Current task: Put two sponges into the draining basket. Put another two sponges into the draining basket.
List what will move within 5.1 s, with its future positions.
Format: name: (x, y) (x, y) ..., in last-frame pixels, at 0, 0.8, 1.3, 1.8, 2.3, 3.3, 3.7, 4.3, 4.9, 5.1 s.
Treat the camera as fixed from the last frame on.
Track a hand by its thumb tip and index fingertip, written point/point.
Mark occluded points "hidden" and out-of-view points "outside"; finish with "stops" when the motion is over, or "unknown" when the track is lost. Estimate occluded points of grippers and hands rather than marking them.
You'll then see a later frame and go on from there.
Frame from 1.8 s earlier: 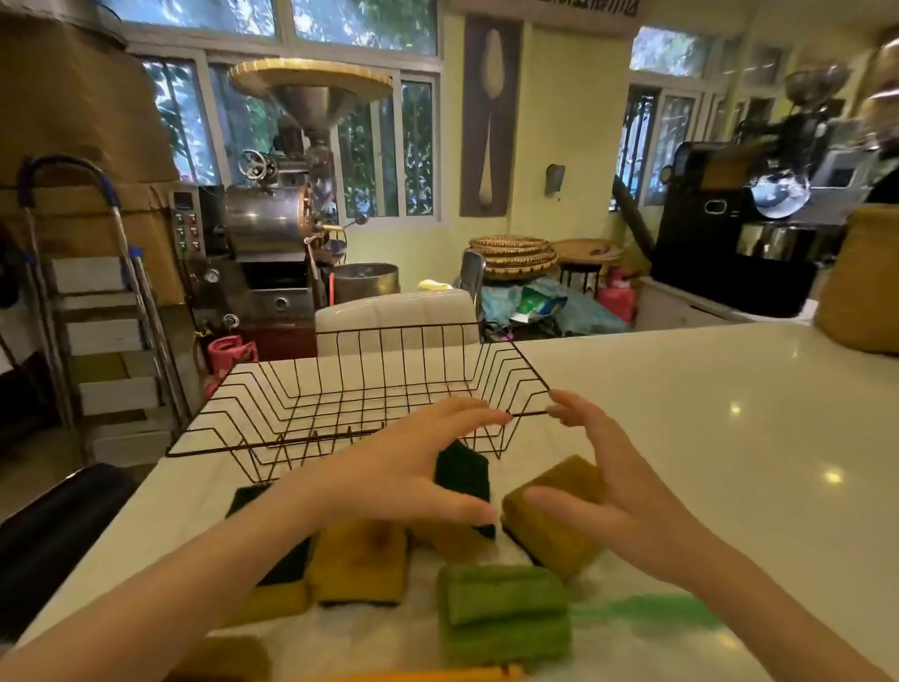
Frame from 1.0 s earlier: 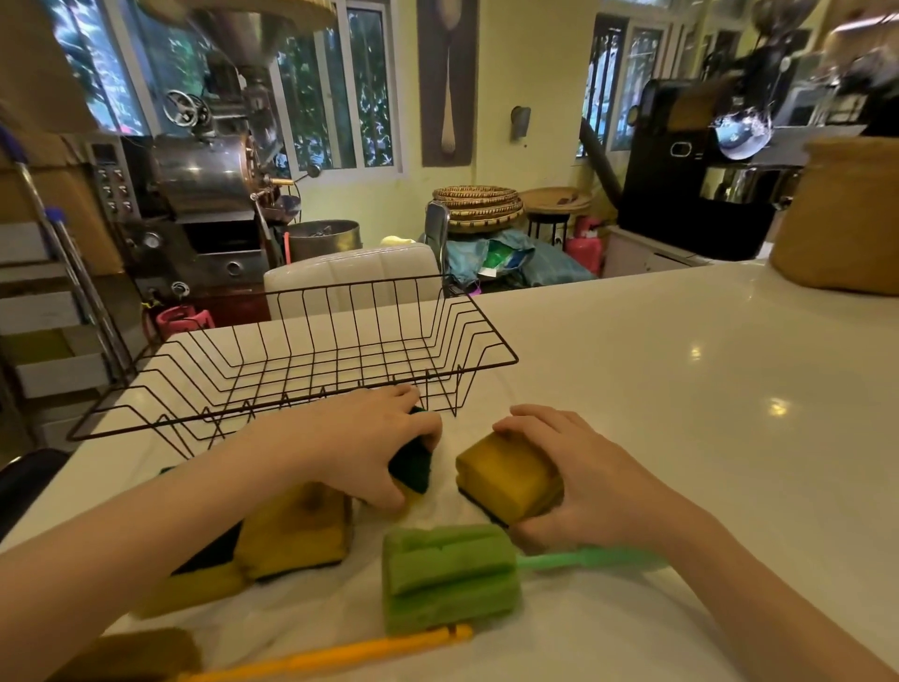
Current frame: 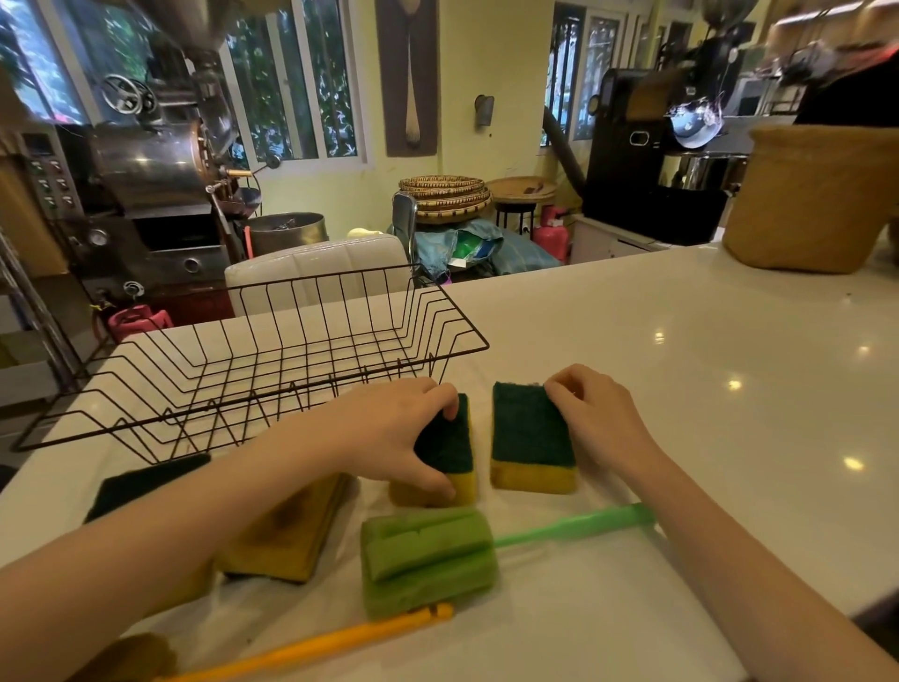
yellow sponge with green scouring pad: (438, 450) (454, 421) (370, 279) (334, 325) (339, 338) (328, 337) stops
yellow sponge with green scouring pad: (532, 436) (540, 408) (452, 261) (383, 273) (378, 312) (378, 327) stops
yellow sponge with dark green scouring pad: (148, 527) (148, 527) (148, 527) (148, 527) (148, 527) (148, 527) (148, 527) (183, 524) stops
stained yellow sponge with green scouring pad: (285, 529) (285, 529) (285, 529) (285, 529) (285, 529) (285, 529) (285, 529) (270, 514) (270, 514) (281, 457)
left hand: (463, 491)/(462, 414) (461, 439)/(470, 384) (370, 300)/(385, 247) (336, 339)/(342, 300) (344, 348)/(347, 314) (318, 351)/(331, 299) (210, 372)/(211, 254) (173, 552)/(191, 478) (163, 589)/(183, 477) (165, 588)/(182, 477)
right hand: (546, 379)/(540, 384) (541, 437)/(511, 388) (458, 293)/(438, 243) (394, 305)/(379, 262) (389, 336)/(369, 304) (359, 338)/(354, 290) (239, 385)/(242, 254) (202, 595)/(191, 461) (234, 577)/(211, 475) (216, 472)/(227, 418)

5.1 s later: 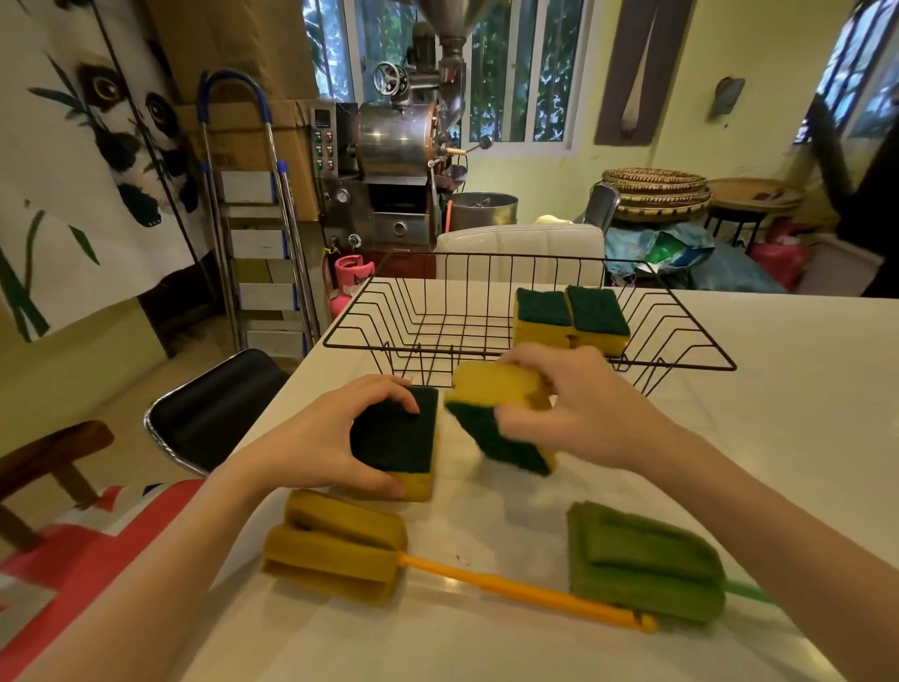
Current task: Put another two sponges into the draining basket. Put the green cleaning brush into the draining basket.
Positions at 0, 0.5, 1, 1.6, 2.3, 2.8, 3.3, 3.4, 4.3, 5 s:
yellow sponge with dark green scouring pad: (393, 442) (394, 442) (396, 443) (405, 446) (440, 269) (435, 317) stops
stained yellow sponge with green scouring pad: (501, 415) (492, 454) (490, 459) (499, 456) (535, 279) (487, 281) (489, 309) stops
left hand: (408, 488)/(428, 405) (412, 491)/(429, 401) (415, 492)/(431, 388) (419, 483)/(442, 393) (454, 290)/(472, 212) (444, 330)/(465, 283) (437, 333)/(456, 291) (438, 331)/(458, 291) (476, 329)/(488, 290) (707, 615)/(737, 439)
right hand: (475, 411)/(476, 368) (510, 392)/(507, 409) (457, 496)/(460, 403) (492, 495)/(469, 409) (538, 295)/(519, 235) (488, 300)/(477, 249) (490, 324)/(477, 280) (487, 329)/(473, 287) (493, 330)/(489, 280) (775, 573)/(727, 437)

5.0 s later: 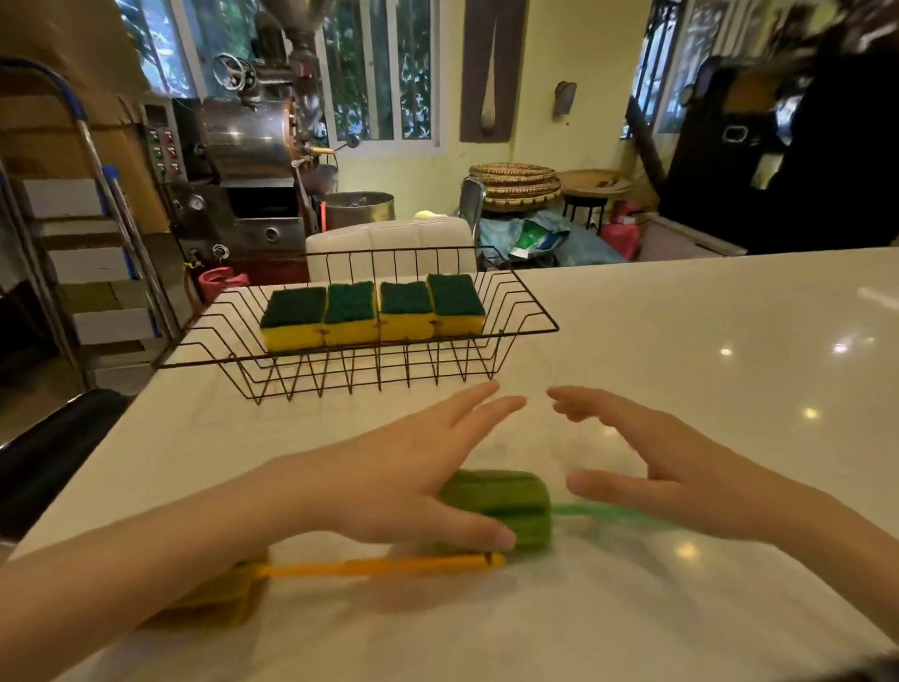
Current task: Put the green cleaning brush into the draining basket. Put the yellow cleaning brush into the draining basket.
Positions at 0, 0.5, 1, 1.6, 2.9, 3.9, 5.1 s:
green sponge cleaning brush: (531, 510) (533, 509) (497, 443) (343, 297) (322, 347) (289, 310) (289, 310)
yellow sponge cleaning brush with orange handle: (261, 572) (261, 572) (261, 572) (261, 572) (261, 572) (261, 572) (312, 338)
left hand: (525, 535)/(542, 385) (531, 558)/(556, 470) (485, 474)/(513, 405) (316, 312)/(330, 251) (301, 352)/(315, 320) (249, 436)/(267, 318) (304, 273)/(322, 255)
right hand: (572, 486)/(539, 385) (617, 523)/(597, 506) (570, 447)/(569, 439) (416, 295)/(410, 284) (384, 346)/(377, 351) (318, 483)/(277, 370) (379, 344)/(362, 342)

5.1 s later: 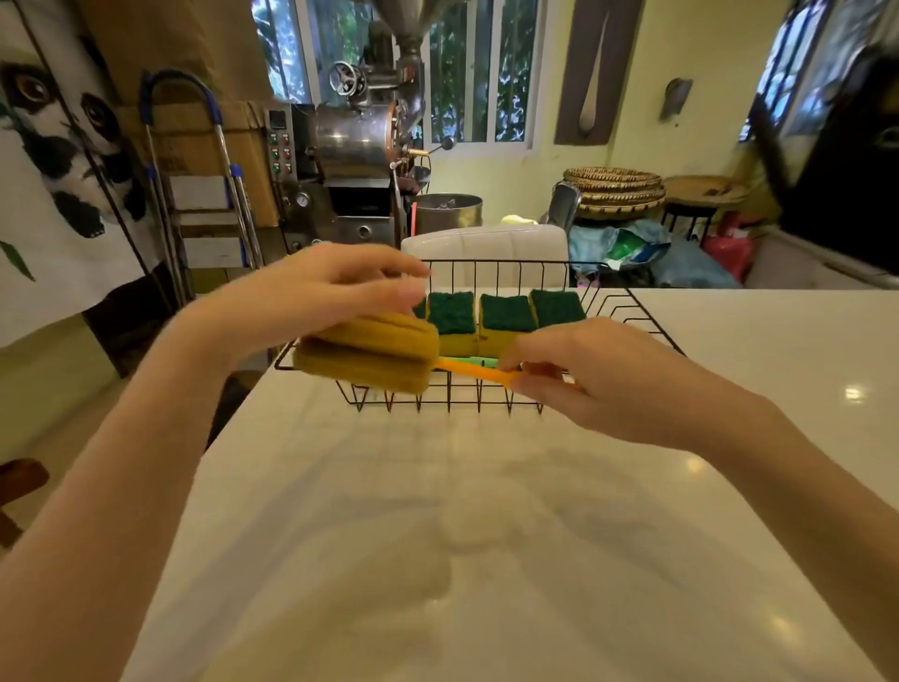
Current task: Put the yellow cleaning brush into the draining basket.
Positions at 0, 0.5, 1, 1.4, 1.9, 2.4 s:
yellow sponge cleaning brush with orange handle: (433, 361) (520, 146) (571, 222) (519, 301) (525, 359) (523, 378)
left hand: (439, 297)/(453, 276) (456, 203)/(493, 232) (472, 316)/(491, 312) (414, 327)/(430, 328) (425, 356)/(444, 354) (458, 367)/(447, 392)
right hand: (503, 376)/(480, 370) (514, 235)/(509, 222) (505, 263)/(508, 255) (534, 308)/(518, 262) (548, 366)/(541, 349) (540, 352)/(537, 366)

